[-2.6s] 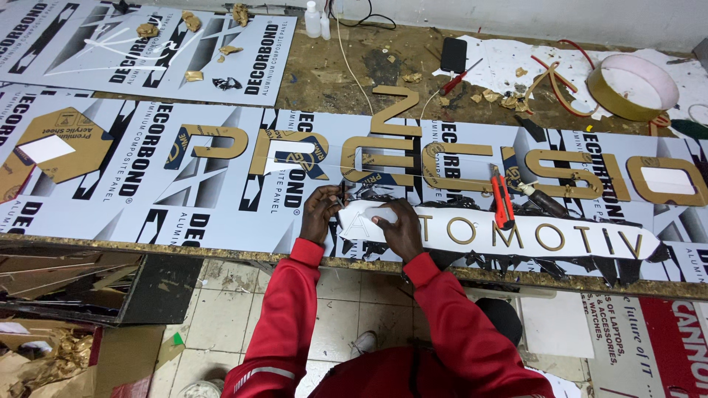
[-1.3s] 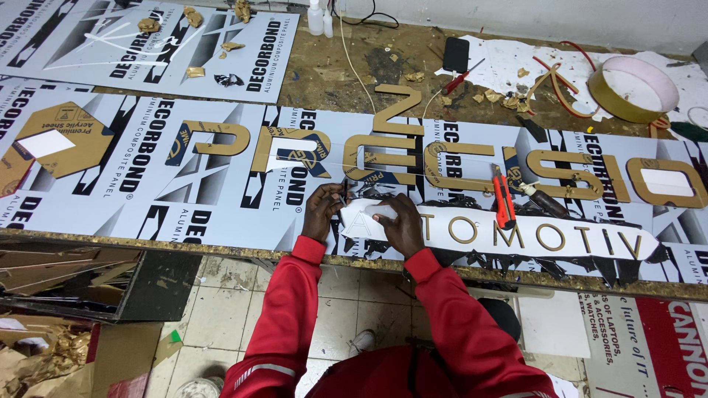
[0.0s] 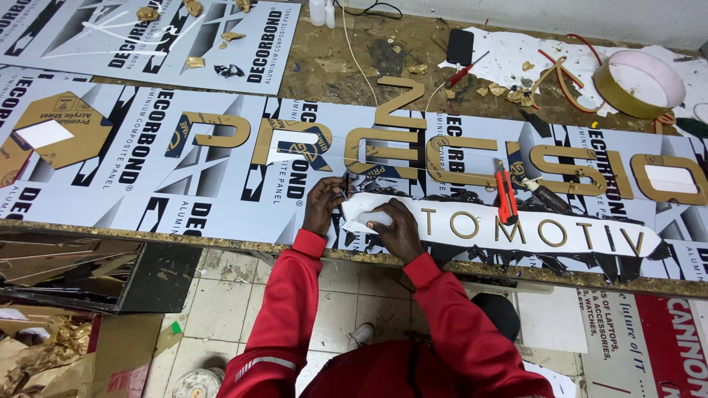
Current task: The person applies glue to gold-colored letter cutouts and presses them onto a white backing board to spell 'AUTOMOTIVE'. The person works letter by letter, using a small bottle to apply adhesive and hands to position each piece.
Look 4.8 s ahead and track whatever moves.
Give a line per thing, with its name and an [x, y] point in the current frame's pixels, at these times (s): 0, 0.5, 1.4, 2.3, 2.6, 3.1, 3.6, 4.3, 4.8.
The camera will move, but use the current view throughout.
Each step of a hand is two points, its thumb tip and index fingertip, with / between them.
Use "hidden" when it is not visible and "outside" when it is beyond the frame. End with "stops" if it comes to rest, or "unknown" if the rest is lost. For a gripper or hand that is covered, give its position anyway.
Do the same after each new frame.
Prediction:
small translucent glue bottle: [375, 218] [374, 221] [380, 216] [390, 218] [394, 222] [396, 226] [390, 217] [385, 209] [384, 204]
right hand: [367, 222]/[371, 215] [363, 225]/[367, 218] [373, 218]/[377, 211] [383, 220]/[388, 213] [386, 223]/[391, 216] [388, 228]/[393, 222] [382, 219]/[387, 213] [378, 211]/[382, 206] [378, 205]/[383, 197]

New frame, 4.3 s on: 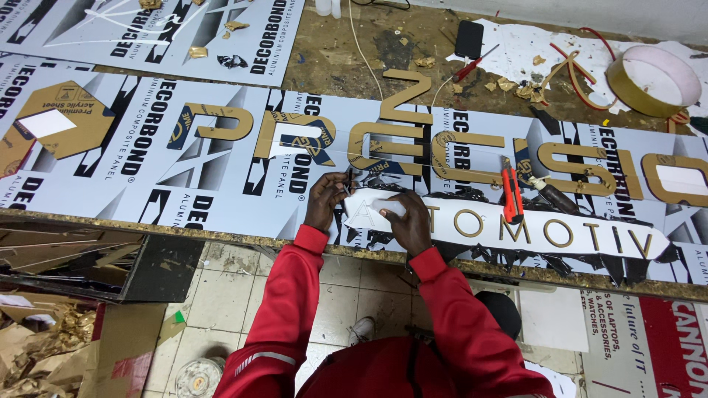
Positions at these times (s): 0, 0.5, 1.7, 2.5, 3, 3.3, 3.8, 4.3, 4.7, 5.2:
small gold letter A cutout with black back: [348, 182] [347, 183] [349, 182] [346, 183] [343, 176] [345, 145] [359, 125] [366, 122] [374, 124] [371, 159]
small translucent glue bottle: [388, 207] [387, 202] [439, 183] stops
dark brown bottle with pale nozzle: [554, 196] [554, 196] [554, 196] [540, 191] [513, 166] [426, 154] [430, 134] [440, 144] [488, 149] [499, 164]
left hand: [340, 184]/[345, 176] [341, 184]/[345, 176] [341, 183]/[346, 175] [338, 181]/[345, 174] [328, 172]/[337, 163] [323, 140]/[338, 130] [334, 117]/[353, 109] [343, 113]/[363, 106] [354, 115]/[373, 106] [354, 159]/[368, 143]
right hand: [381, 209]/[385, 203] [382, 202]/[387, 195] [438, 190]/[444, 175] [534, 195]/[544, 185] [532, 161]/[507, 148] [433, 133]/[411, 158] [431, 127]/[413, 153] [441, 133]/[431, 163] [493, 134]/[485, 150] [498, 146]/[494, 142]

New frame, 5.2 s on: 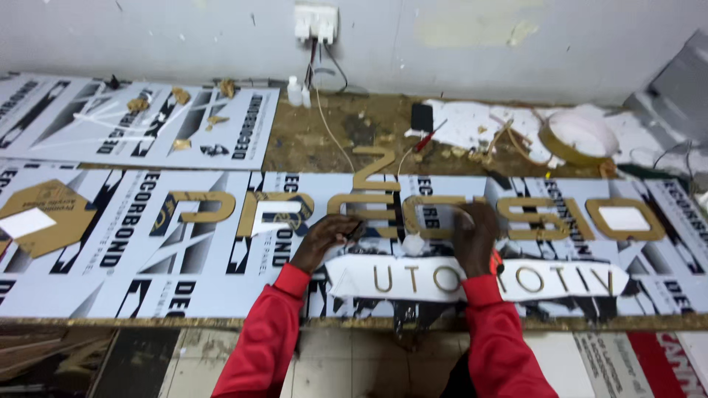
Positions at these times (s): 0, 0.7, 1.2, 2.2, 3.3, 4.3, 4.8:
small gold letter A cutout with black back: [352, 231] [373, 257] [366, 257] [349, 275] stops
dark brown bottle with pale nozzle: [465, 224] [463, 249] stops
left hand: [337, 233]/[347, 217] [365, 275]/[379, 241] [358, 271]/[359, 255] [337, 290]/[342, 277] stops
right hand: [461, 212]/[456, 208] [387, 258]/[385, 256] [379, 269]/[378, 262] [363, 287]/[359, 284] [363, 293]/[358, 290] stops

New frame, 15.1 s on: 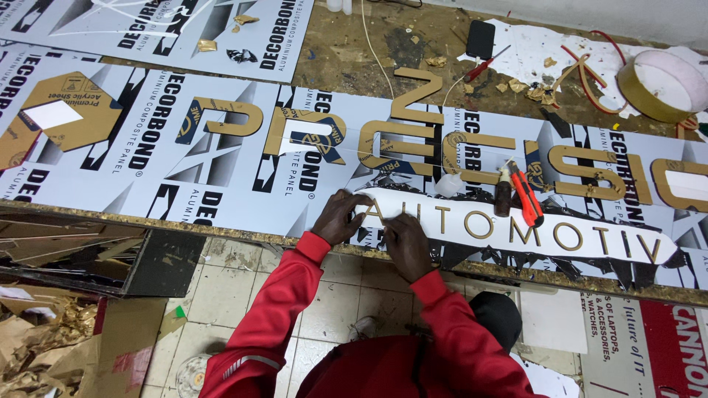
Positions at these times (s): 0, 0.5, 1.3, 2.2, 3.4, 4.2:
right hand: [387, 230]/[382, 225] [388, 218]/[379, 199] [386, 220]/[378, 202] [381, 211]/[381, 206] stops

